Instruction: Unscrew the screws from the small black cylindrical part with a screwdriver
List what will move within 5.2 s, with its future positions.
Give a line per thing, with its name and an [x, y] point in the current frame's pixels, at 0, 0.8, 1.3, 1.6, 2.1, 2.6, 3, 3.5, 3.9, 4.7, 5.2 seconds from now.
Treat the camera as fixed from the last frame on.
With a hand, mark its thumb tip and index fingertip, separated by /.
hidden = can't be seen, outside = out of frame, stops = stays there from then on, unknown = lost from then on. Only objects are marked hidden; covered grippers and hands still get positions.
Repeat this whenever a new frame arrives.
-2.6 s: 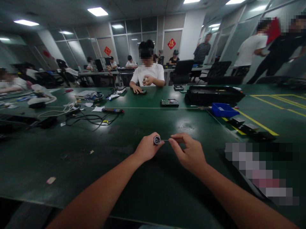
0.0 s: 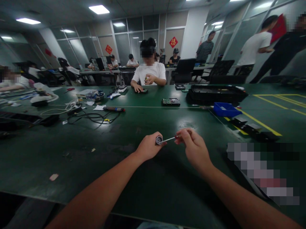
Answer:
small screwdriver with reddish handle: [175, 137] [176, 135] [170, 142] [171, 140] [171, 140] [176, 136] [174, 137] [171, 139] [172, 138] [176, 134] [171, 139]
right hand: [181, 129]/[176, 134] [181, 130]/[178, 132] [170, 140]/[173, 142] [172, 140]/[169, 138] [174, 138]/[172, 135] [183, 129]/[178, 133] [178, 134]/[175, 135] [174, 139]/[172, 134] [173, 138]/[172, 130] [183, 127]/[180, 131] [171, 138]/[175, 141]

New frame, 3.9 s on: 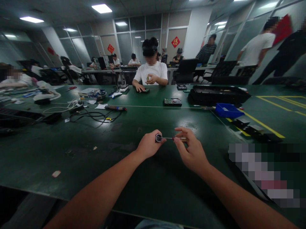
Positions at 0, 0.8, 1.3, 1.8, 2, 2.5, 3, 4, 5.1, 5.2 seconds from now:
small screwdriver with reddish handle: [174, 138] [178, 134] [173, 139] [173, 139] [174, 139] [176, 136] [175, 137] [172, 140] [175, 137] [175, 137]
right hand: [175, 138]/[175, 130] [186, 127]/[182, 131] [173, 138]/[177, 141] [176, 138]/[173, 139] [177, 138]/[173, 134] [182, 129]/[177, 133] [179, 133]/[177, 134] [175, 140]/[172, 140] [179, 133]/[177, 135] [179, 133]/[176, 135]

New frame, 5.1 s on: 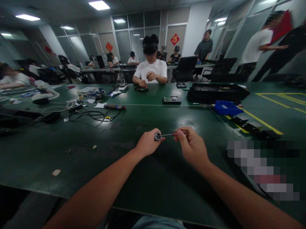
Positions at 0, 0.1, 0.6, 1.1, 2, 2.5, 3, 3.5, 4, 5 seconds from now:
right hand: [178, 131]/[176, 132] [178, 131]/[175, 132] [173, 133]/[178, 140] [177, 130]/[176, 130] [176, 130]/[175, 133] [175, 133]/[172, 133] [184, 124]/[179, 129] [178, 129]/[175, 130] [174, 134]/[171, 135] [172, 135]/[170, 133]

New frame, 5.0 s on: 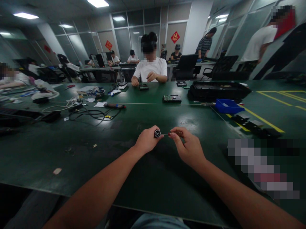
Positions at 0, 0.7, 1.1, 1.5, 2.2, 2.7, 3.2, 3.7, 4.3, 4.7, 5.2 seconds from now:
small black cylindrical part with silver rim: [157, 133] [159, 136] [159, 137] [158, 138] [159, 139] [158, 137] [156, 132] [157, 133] [160, 136] stops
small screwdriver with reddish handle: [170, 134] [174, 134] [172, 134] [173, 134] [171, 136] [178, 131] hidden hidden [174, 138] [173, 139] [173, 136]
small round connector insert: [157, 134] [160, 137] [160, 137] [159, 138] [161, 141] [166, 141] [166, 140] [170, 144] [165, 136] [163, 138] [163, 138]
left hand: [163, 136]/[159, 135] [164, 139]/[160, 137] [164, 140]/[161, 138] [163, 140]/[159, 138] [163, 142]/[161, 140] [163, 140]/[159, 139] [163, 134]/[160, 133] [164, 135]/[160, 134] [166, 139]/[164, 138] [167, 142]/[167, 141] [168, 141]/[166, 139]
right hand: [172, 134]/[170, 131] [177, 131]/[175, 131] [174, 134]/[172, 132] [176, 133]/[174, 133] [172, 136]/[170, 137] [176, 131]/[175, 132] [168, 141]/[168, 139] [171, 145]/[169, 147] [167, 138]/[164, 137] [167, 139]/[164, 138] [171, 137]/[169, 132]

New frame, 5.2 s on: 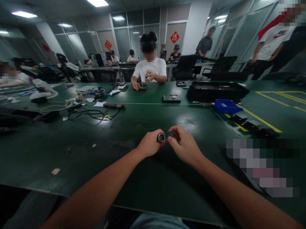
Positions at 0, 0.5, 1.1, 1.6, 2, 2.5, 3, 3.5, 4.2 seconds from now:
small screwdriver with reddish handle: [172, 135] [176, 133] [172, 133] [171, 134] [173, 130] [175, 130] [170, 136] [171, 135] [176, 131]
left hand: [167, 141]/[165, 139] [165, 136]/[159, 135] [165, 136]/[160, 136] [165, 138]/[161, 138] [165, 139]/[161, 138] [165, 139]/[162, 138] [165, 137]/[160, 137] [164, 137]/[160, 137] [167, 140]/[163, 138]
right hand: [170, 136]/[168, 132] [181, 129]/[177, 124] [174, 131]/[176, 133] [172, 137]/[169, 131] [178, 127]/[175, 127] [181, 125]/[178, 127] [170, 135]/[179, 141] [171, 137]/[170, 134] [182, 122]/[178, 128]

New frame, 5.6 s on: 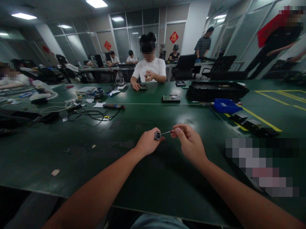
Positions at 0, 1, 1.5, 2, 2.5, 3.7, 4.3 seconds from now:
left hand: [164, 138]/[160, 137] [165, 138]/[160, 137] [162, 137]/[159, 137] [157, 136]/[158, 135] [161, 135]/[161, 130] [162, 136]/[158, 137] [162, 135]/[159, 135]
right hand: [176, 128]/[174, 128] [172, 131]/[175, 134] [175, 130]/[174, 128] [182, 124]/[178, 126] [180, 126]/[178, 126] [172, 133]/[170, 133] [180, 125]/[175, 127]

